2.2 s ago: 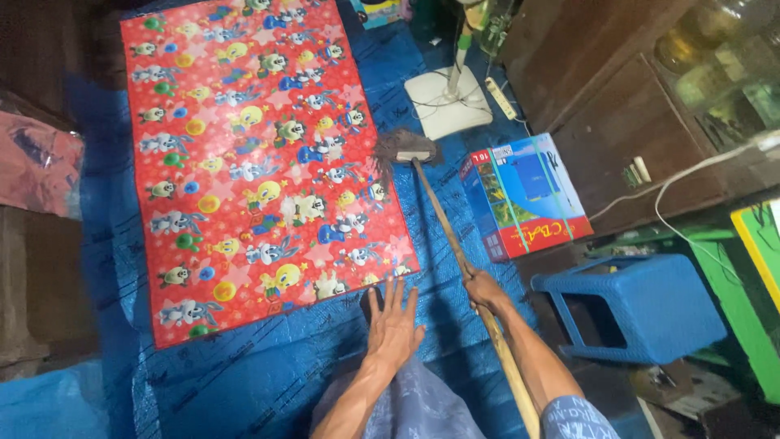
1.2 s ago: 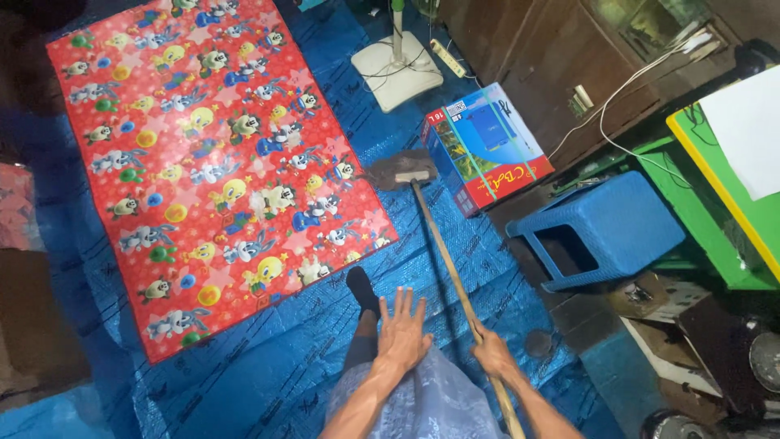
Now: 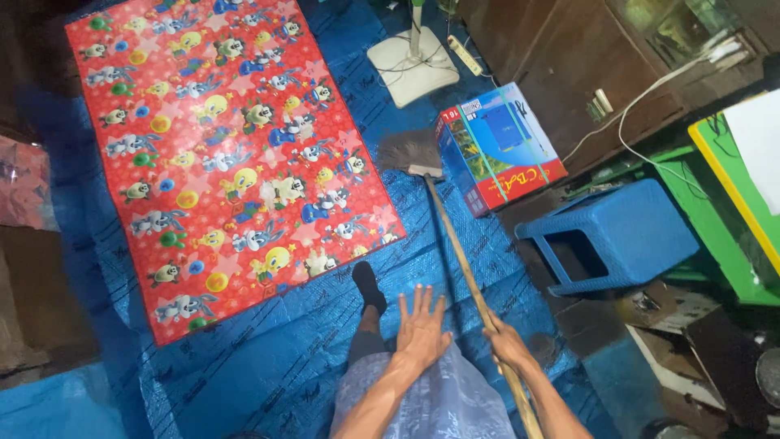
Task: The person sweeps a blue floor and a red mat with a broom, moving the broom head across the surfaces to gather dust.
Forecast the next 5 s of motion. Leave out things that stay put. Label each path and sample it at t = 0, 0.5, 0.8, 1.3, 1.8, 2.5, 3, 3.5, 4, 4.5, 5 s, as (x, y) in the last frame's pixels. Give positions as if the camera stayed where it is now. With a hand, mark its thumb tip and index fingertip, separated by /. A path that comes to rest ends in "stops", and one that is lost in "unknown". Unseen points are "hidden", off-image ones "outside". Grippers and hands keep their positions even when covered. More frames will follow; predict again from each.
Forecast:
wooden-handled broom with gray mop-like head: (472, 283) (495, 318) (474, 282) (452, 240) (461, 299) (475, 310) (525, 375) (549, 408) (521, 323) (508, 262) (540, 312)
left hand: (449, 336)/(440, 296) (465, 363)/(461, 322) (427, 346)/(418, 306) (387, 339)/(370, 302) (445, 378)/(431, 338) (430, 416)/(406, 379) outside/(480, 437) outside outside/(503, 430) (521, 424)/(490, 385) outside/(504, 416)
right hand: (484, 331)/(488, 308) (517, 398)/(518, 360) (485, 318)/(483, 288) (457, 259)/(453, 245) (473, 335)/(468, 305) (485, 342)/(480, 311) (556, 428)/(542, 390) outside/(575, 437) (534, 354)/(525, 326) (516, 278)/(508, 264) (556, 340)/(545, 319)

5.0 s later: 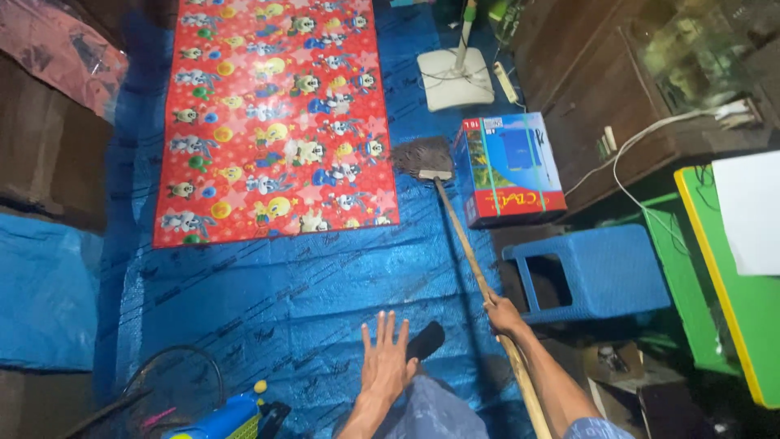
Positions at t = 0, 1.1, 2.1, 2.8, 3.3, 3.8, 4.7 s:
wooden-handled broom with gray mop-like head: (479, 277) (475, 274) (482, 340) (457, 388) (469, 288) (484, 317) (394, 413)
left hand: (415, 363)/(403, 321) (412, 378)/(404, 335) (432, 414)/(424, 368) outside/(391, 416) (399, 425)/(384, 378) (418, 421)/(403, 375) outside/(386, 435)
right hand: (484, 304)/(482, 287) (480, 303)/(482, 284) (490, 395)/(492, 360) outside/(473, 418) (472, 309)/(470, 286) (488, 346)/(489, 323) outside

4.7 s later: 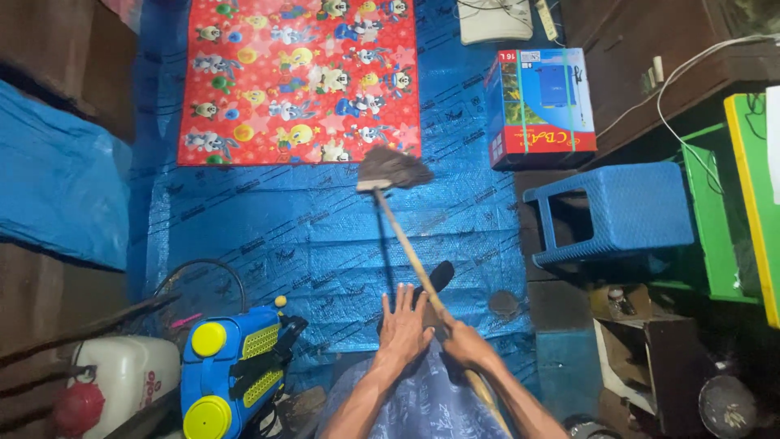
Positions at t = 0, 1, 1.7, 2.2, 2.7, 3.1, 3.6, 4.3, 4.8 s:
wooden-handled broom with gray mop-like head: (427, 284) (517, 302) (456, 276) (365, 271) (416, 274) (508, 294) (574, 323) (436, 331) (458, 327)
left hand: (431, 333)/(422, 292) (485, 352)/(493, 307) (470, 329)/(477, 315) (393, 321)/(395, 298) (436, 327)/(431, 289) (524, 353)/(525, 315) (602, 389)/(607, 381) (475, 376)/(474, 363) (491, 372)/(488, 350)
right hand: (447, 340)/(440, 308) (524, 371)/(531, 333) (467, 337)/(465, 330) (390, 326)/(387, 298) (434, 328)/(431, 289) (525, 360)/(525, 326) (601, 418)/(607, 385) (494, 408)/(473, 368) (502, 402)/(485, 360)

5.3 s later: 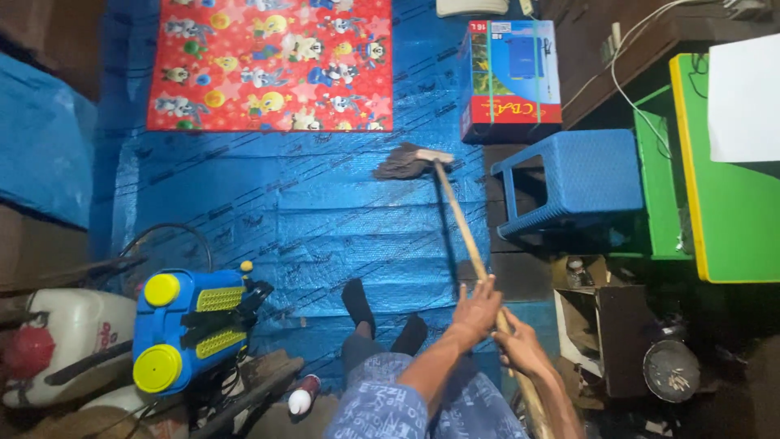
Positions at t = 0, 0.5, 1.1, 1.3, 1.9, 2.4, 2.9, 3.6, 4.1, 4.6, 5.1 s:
wooden-handled broom with gray mop-like head: (478, 266) (484, 277) (417, 269) (379, 276) (404, 254) (462, 273) (401, 289) (339, 280) (445, 235) (386, 238) (309, 220)
left hand: (495, 315)/(496, 297) (502, 330)/(507, 319) (444, 321)/(444, 303) (412, 320)/(409, 306) (456, 307)/(445, 294) (494, 324)/(495, 307) (432, 331)/(433, 315) (401, 310)/(387, 311) (476, 286)/(476, 268) (405, 279)/(412, 269) (330, 252)/(332, 242)
right hand: (494, 335)/(502, 307) (498, 349)/(503, 320) (442, 333)/(439, 304) (409, 338)/(403, 305) (450, 341)/(442, 298) (489, 344)/(493, 310) (439, 345)/(427, 314) (402, 354)/(385, 313) (475, 309)/(477, 274) (405, 293)/(412, 267) (324, 266)/(328, 240)

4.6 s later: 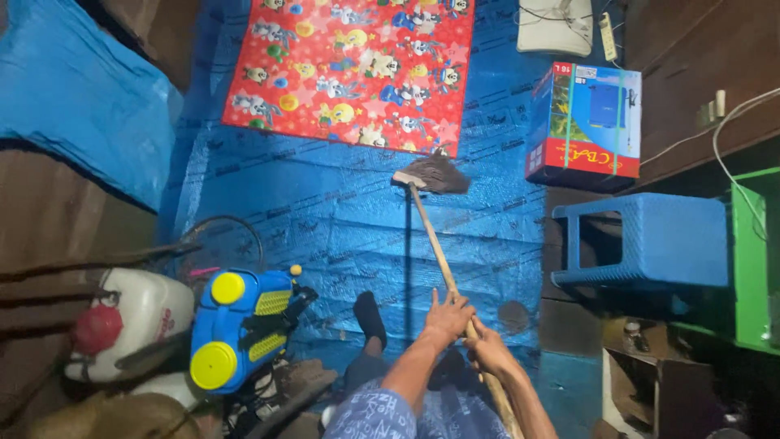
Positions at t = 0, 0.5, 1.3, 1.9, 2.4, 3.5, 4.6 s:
wooden-handled broom with gray mop-like head: (448, 279) (373, 250) (288, 233) (443, 232) (402, 240) (298, 220) (375, 232)
left hand: (464, 325)/(470, 314) (390, 285)/(393, 275) (339, 276)/(334, 268) (471, 292)/(477, 279) (423, 295)/(427, 276) (340, 258)/(340, 248) (396, 269)/(399, 259)
right hand: (466, 344)/(473, 315) (385, 302)/(390, 273) (330, 296)/(314, 254) (471, 312)/(472, 282) (421, 301)/(424, 278) (344, 282)/(335, 245) (396, 283)/(398, 259)

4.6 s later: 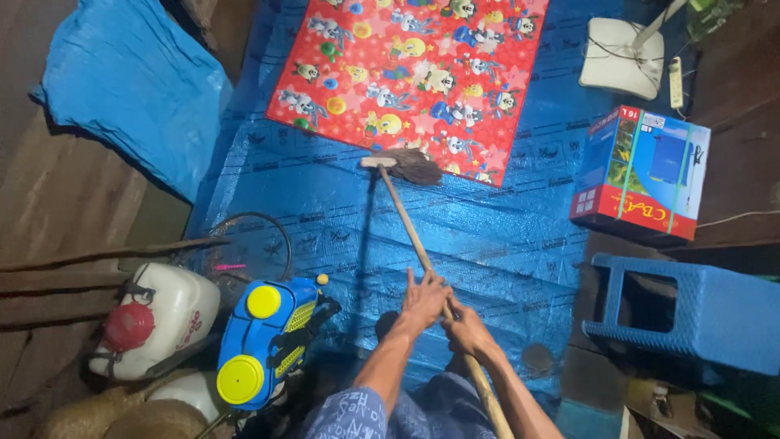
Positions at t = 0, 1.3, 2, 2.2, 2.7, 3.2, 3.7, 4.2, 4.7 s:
wooden-handled broom with gray mop-like head: (427, 265) (516, 292) (447, 313) (427, 298) (415, 220) (368, 232) (383, 236) (450, 224) (351, 248)
left hand: (444, 307)/(447, 297) (556, 378)/(560, 371) (481, 358)/(485, 353) (459, 343)/(464, 338) (423, 268)/(406, 233) (364, 288)/(344, 268) (416, 281)/(392, 240) (430, 292)/(409, 254) (346, 316)/(316, 286)
right hand: (443, 324)/(446, 297) (566, 418)/(563, 373) (491, 385)/(482, 353) (481, 378)/(468, 337) (440, 274)/(437, 239) (387, 265)/(380, 243) (462, 328)/(447, 287) (477, 273)/(470, 239) (375, 279)/(369, 262)

